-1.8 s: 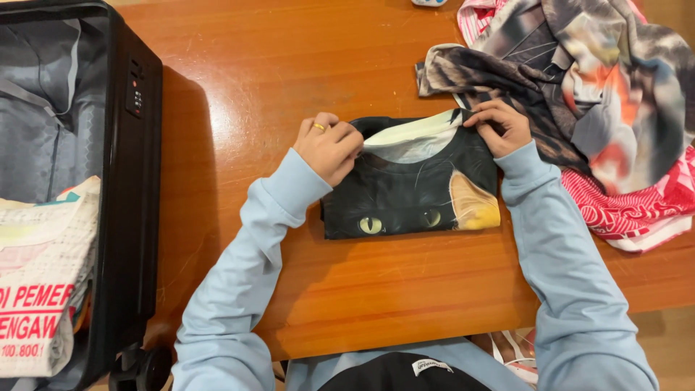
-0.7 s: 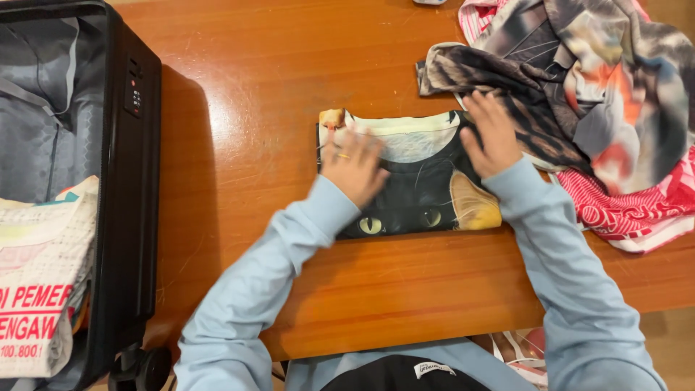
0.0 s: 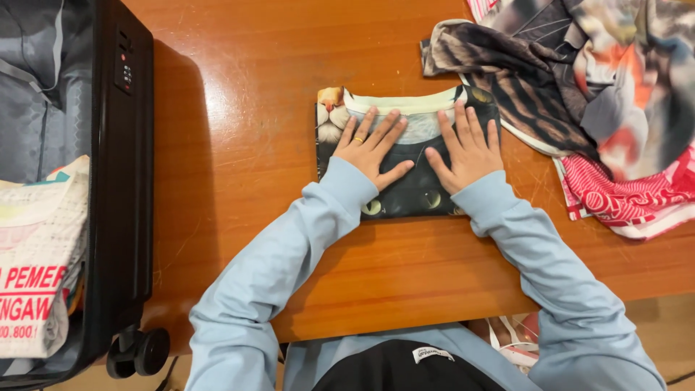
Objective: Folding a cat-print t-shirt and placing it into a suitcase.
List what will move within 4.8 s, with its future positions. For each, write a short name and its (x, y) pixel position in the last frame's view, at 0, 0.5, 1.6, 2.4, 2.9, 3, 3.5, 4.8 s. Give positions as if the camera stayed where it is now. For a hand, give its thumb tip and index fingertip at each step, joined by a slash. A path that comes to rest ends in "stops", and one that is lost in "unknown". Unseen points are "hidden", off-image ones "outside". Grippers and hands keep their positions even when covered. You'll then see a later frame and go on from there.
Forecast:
right hand: (429, 153)/(441, 112) (447, 144)/(456, 108) (450, 145)/(458, 109) (448, 149)/(456, 113) (446, 149)/(444, 119) (446, 150)/(438, 122) (447, 147)/(437, 123) (452, 145)/(468, 110)

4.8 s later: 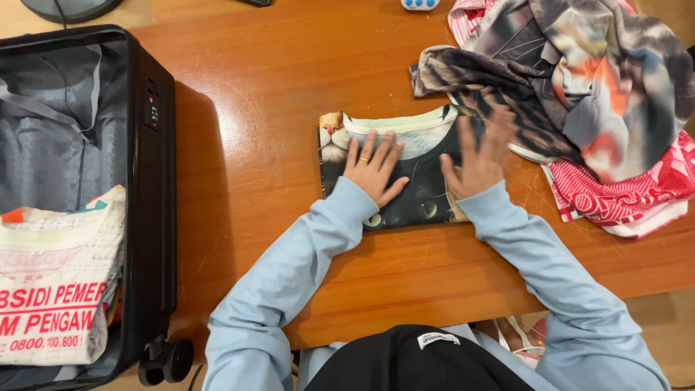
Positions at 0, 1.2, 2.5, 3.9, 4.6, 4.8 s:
black cat-print t-shirt: (403, 169) (404, 171) (407, 171) (71, 132) (55, 141) (69, 141)
left hand: (405, 180)/(403, 144) (414, 193)/(414, 153) (350, 174)/(330, 165) (28, 127)/outside (122, 113)/(97, 119) (219, 109)/(195, 95)
right hand: (442, 158)/(453, 127) (422, 181)/(416, 147) (452, 147)/(475, 124) (116, 109)/(113, 39) (198, 125)/(166, 99) (251, 118)/(231, 92)

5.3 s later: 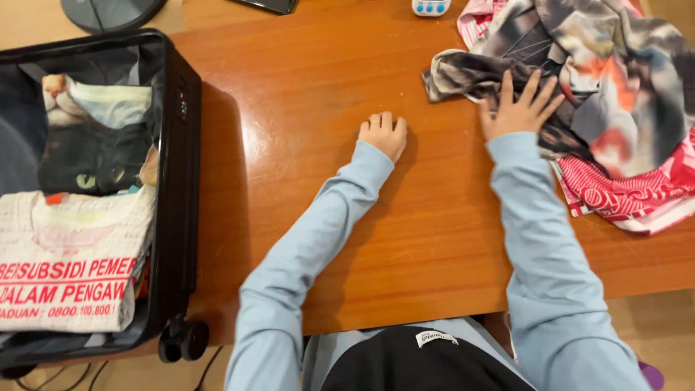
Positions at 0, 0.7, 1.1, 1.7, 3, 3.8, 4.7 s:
grey cat-print t-shirt: (570, 81) (534, 98) (524, 101) (527, 101) (408, 184) (380, 173) (389, 192)
white digital timer with blue buttons: (431, 7) (431, 7) (431, 7) (431, 7) (431, 7) outside outside
left hand: (401, 132)/(393, 122) (422, 139)/(414, 103) (410, 128)/(389, 95) (417, 135)/(412, 108) (319, 82)/(292, 64) (357, 107)/(345, 85) (275, 145)/(257, 125)
right hand: (480, 99)/(503, 65) (413, 186)/(407, 166) (540, 105)/(582, 70) (651, 84)/(651, 71) (508, 79)/(515, 56) (440, 7)/outside (479, 156)/(472, 120)

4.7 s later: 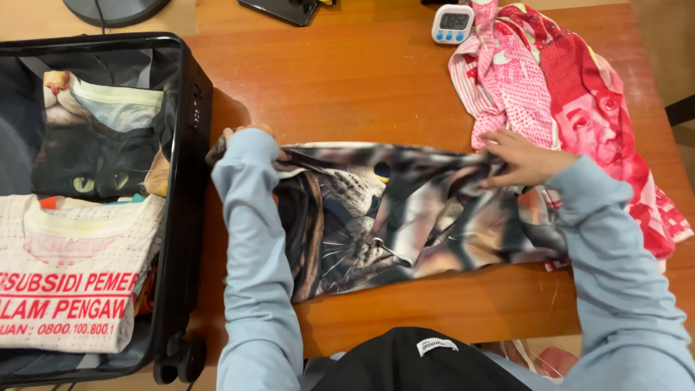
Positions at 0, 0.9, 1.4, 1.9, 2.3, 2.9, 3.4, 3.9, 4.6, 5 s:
grey cat-print t-shirt: (402, 215) (423, 171) (419, 192) (461, 220) (451, 223) (453, 223) (450, 229) (439, 232) (453, 251) (453, 132)
left hand: (288, 158)/(270, 136) (305, 283)/(293, 257) (320, 198)/(304, 175) (384, 272)/(390, 265) (344, 219)/(333, 210) (308, 227)/(294, 216) (291, 303)/(296, 293) (319, 229)/(311, 210) (331, 296)/(329, 260) (250, 110)/(220, 73)
right hand: (488, 185)/(483, 149) (592, 203)/(575, 178) (503, 171)/(512, 152) (678, 159)/(662, 159) (553, 166)/(578, 137) (684, 149)/(667, 152) (680, 157)/(659, 159) (594, 164)/(597, 154) (577, 216)/(583, 182) (599, 134)/(606, 116)

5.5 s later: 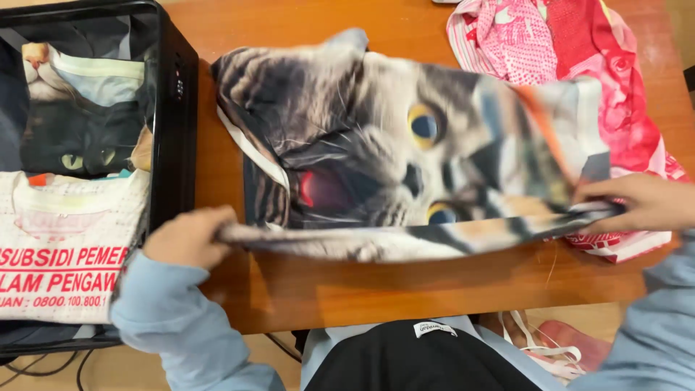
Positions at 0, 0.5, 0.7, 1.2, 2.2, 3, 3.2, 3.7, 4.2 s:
grey cat-print t-shirt: (407, 157) (407, 167) (403, 166) (378, 151) (338, 144) (412, 165) (417, 164) (396, 152) (340, 157)
left hand: (229, 249)/(231, 227) (322, 197)/(302, 156) (314, 206)/(293, 162) (274, 163)/(251, 129) (352, 196)/(358, 176) (418, 278)/(425, 253) (419, 281)/(433, 248) (339, 189)/(349, 169) (274, 161)/(276, 151)
right hand: (587, 229)/(570, 209) (546, 168)/(557, 132) (513, 194)/(538, 133) (532, 161)/(563, 123) (546, 150)/(564, 122) (600, 125)/(588, 112) (652, 119)/(582, 112) (622, 130)/(581, 116) (504, 160)/(509, 134)

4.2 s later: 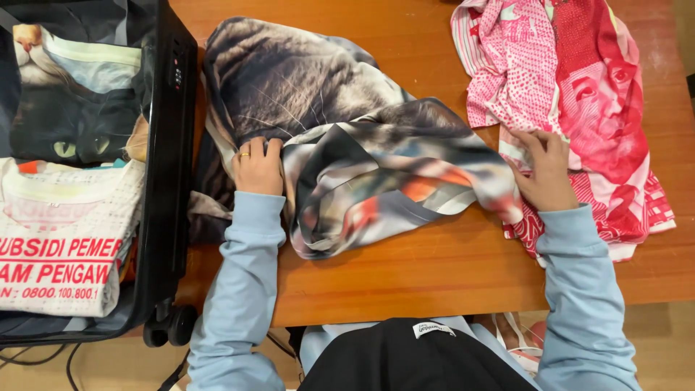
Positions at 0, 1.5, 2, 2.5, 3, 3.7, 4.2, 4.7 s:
grey cat-print t-shirt: (342, 152) (344, 199) (346, 183) (382, 109) (419, 145) (417, 137) (421, 156) (417, 170)
left hand: (275, 154)/(277, 144) (421, 320)/(450, 306) (121, 112)/(168, 99) (116, 9)/outside (274, 256)/(245, 241) (304, 217)/(253, 167) (259, 238)/(241, 206) (328, 238)/(332, 180)
right hand: (509, 161)/(516, 135) (402, 201)/(391, 189) unknown

